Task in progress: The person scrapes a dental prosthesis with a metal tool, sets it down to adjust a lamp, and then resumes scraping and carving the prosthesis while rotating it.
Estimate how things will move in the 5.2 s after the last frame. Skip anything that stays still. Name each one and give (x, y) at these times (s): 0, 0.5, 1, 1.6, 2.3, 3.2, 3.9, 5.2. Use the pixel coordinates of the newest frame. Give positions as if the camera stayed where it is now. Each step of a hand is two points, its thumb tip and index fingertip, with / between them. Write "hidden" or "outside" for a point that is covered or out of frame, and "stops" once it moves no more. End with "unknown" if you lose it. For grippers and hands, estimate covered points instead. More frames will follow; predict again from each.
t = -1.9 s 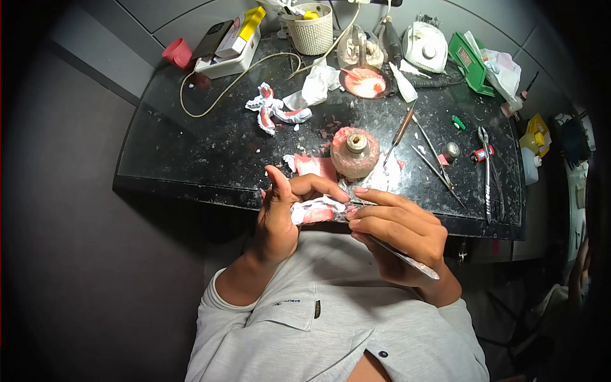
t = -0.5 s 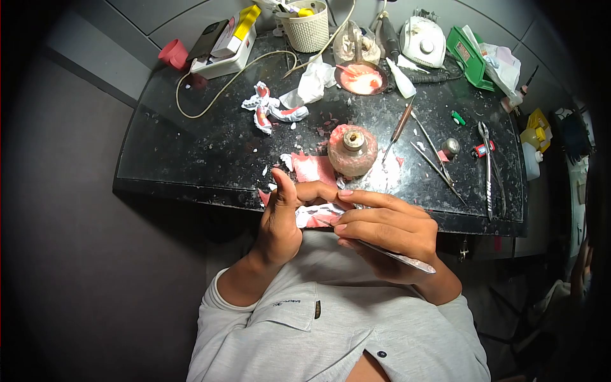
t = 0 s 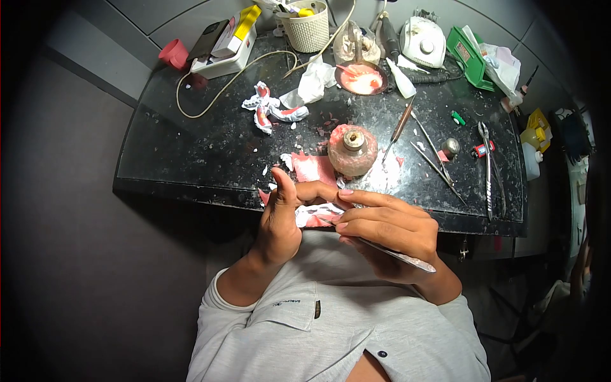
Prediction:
white dental cast with pink wax: (318, 216) (317, 215) (316, 213) (311, 209) (262, 137) (262, 137) (262, 137) (320, 195)
flat-handled metal scalpel: (384, 249) (386, 248) (389, 248) (383, 248) (487, 165) (487, 168) (471, 172) (471, 172)
thin double-ended metal wax carver: (437, 172) (437, 172) (437, 172) (437, 172) (437, 172) (437, 172) (437, 172) (466, 197)
left hand: (267, 167)/(342, 201) (263, 165)/(342, 206) (261, 165)/(339, 200) (262, 154)/(331, 194) (238, 88)/(231, 97) (224, 27)/(208, 26) (230, 15)/(207, 5) (314, 199)/(324, 159)
right hand: (344, 236)/(344, 224) (344, 234)/(346, 221) (348, 230)/(351, 219) (345, 225)/(345, 216) (467, 152)/(462, 159) (483, 176)/(491, 189) (469, 190)/(477, 193) (427, 199)/(424, 188)

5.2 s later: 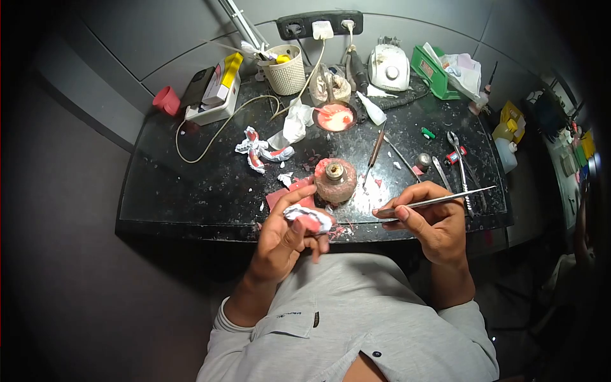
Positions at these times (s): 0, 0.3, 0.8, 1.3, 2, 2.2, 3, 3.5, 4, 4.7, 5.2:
white dental cast with pink wax: (310, 219) (328, 220) (330, 224) (328, 224) (327, 223) (326, 223) (325, 222) stops
thin double-ended metal wax carver: (434, 201) (419, 223) (394, 257) (388, 259) (386, 260) (385, 259) (386, 257) (384, 259) (382, 259) stops
left hand: (305, 223)/(310, 190) (302, 214)/(333, 191) (307, 228)/(334, 199) (311, 228)/(333, 200) unknown
right hand: (399, 208)/(396, 200) (378, 224)/(377, 213) (345, 240)/(350, 224) (343, 237)/(346, 225) (344, 233)/(348, 226) (344, 233)/(349, 226) (348, 230)/(351, 223) (342, 233)/(346, 225) (345, 229)/(347, 222) stops

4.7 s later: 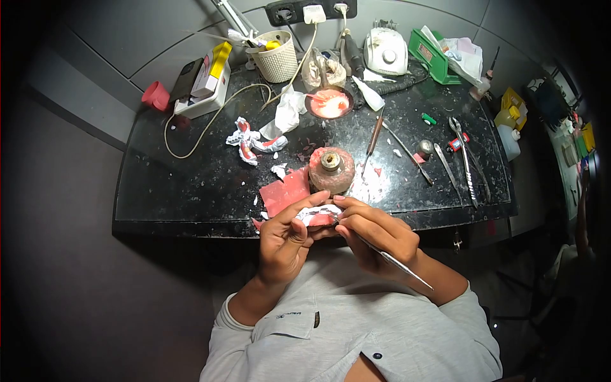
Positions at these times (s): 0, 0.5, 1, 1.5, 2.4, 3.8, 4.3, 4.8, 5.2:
thin double-ended metal wax carver: (383, 253) (380, 257) (382, 249) (381, 246) (383, 246) (399, 232) (412, 216) (407, 233) (385, 241)
left hand: (297, 219)/(321, 191) (288, 210)/(318, 192) (288, 204)/(322, 192) (287, 204)/(321, 191) (290, 204)/(325, 191) (320, 233)/(314, 175) (319, 233)/(318, 180) (303, 234)/(318, 178) (327, 242)/(317, 180)
right hand: (343, 223)/(346, 217) (343, 223)/(345, 219) (343, 223)/(345, 217) (342, 223)/(344, 218) (340, 227)/(341, 222) (353, 218)/(355, 207) (366, 210)/(362, 205) (360, 226)/(362, 210) (346, 223)/(349, 208)

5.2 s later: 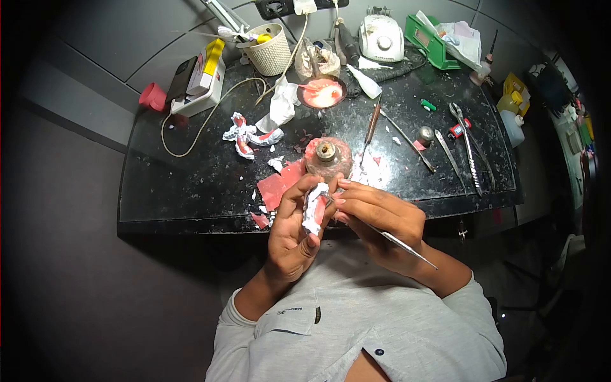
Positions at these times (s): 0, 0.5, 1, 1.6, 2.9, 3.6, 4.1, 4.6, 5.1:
thin double-ended metal wax carver: (383, 233) (422, 197) (434, 175) (430, 148) (413, 221) (394, 229) (390, 232) stops
left hand: (321, 235)/(311, 171) (323, 233)/(316, 172) (305, 227)/(314, 173) (289, 211)/(304, 166) (328, 235)/(319, 173) (334, 242)/(320, 177) stops
right hand: (342, 214)/(344, 199) (375, 194)/(368, 190) (403, 186)/(404, 175) (419, 140)/(407, 147) (369, 205)/(367, 193) (350, 209)/(348, 200) stops

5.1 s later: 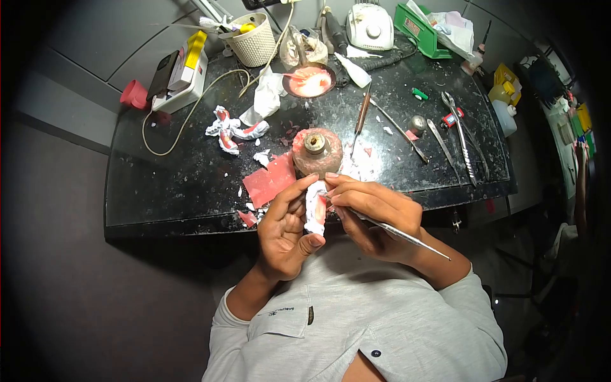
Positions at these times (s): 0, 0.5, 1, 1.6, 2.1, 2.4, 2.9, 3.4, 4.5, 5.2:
thin double-ended metal wax carver: (386, 226) (390, 216) (389, 217) (399, 201) (406, 204) (388, 226) (384, 233) (394, 218) (382, 227) (381, 222)
right hand: (342, 204)/(337, 193) (340, 208)/(337, 199) (341, 205)/(337, 198) (352, 207)/(346, 201) (356, 198)/(354, 184) (343, 209)/(338, 197) (339, 209)/(336, 199) (343, 207)/(340, 194) (340, 220)/(328, 208) (340, 223)/(329, 209)

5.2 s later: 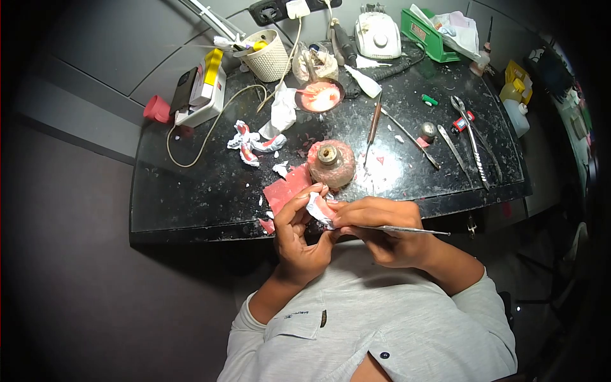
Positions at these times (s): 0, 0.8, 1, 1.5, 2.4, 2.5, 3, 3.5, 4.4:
white dental cast with pink wax: (321, 210) (325, 212) (328, 213) (319, 207) (332, 211) (334, 212) (336, 214) (339, 219) (317, 225)
thin double-ended metal wax carver: (389, 228) (424, 199) (404, 223) (496, 223) hidden hidden hidden hidden (395, 243)
left hand: (345, 224)/(305, 193) (353, 236)/(307, 189) (352, 237)/(310, 188) (340, 228)/(299, 180) (350, 230)/(310, 186) (352, 231)/(311, 188) (353, 230)/(304, 183) (358, 236)/(324, 188) (337, 258)/(298, 192)
right hand: (351, 230)/(339, 216) (375, 197)/(369, 186) (367, 211)/(356, 197) (467, 197)/(436, 183) unknown

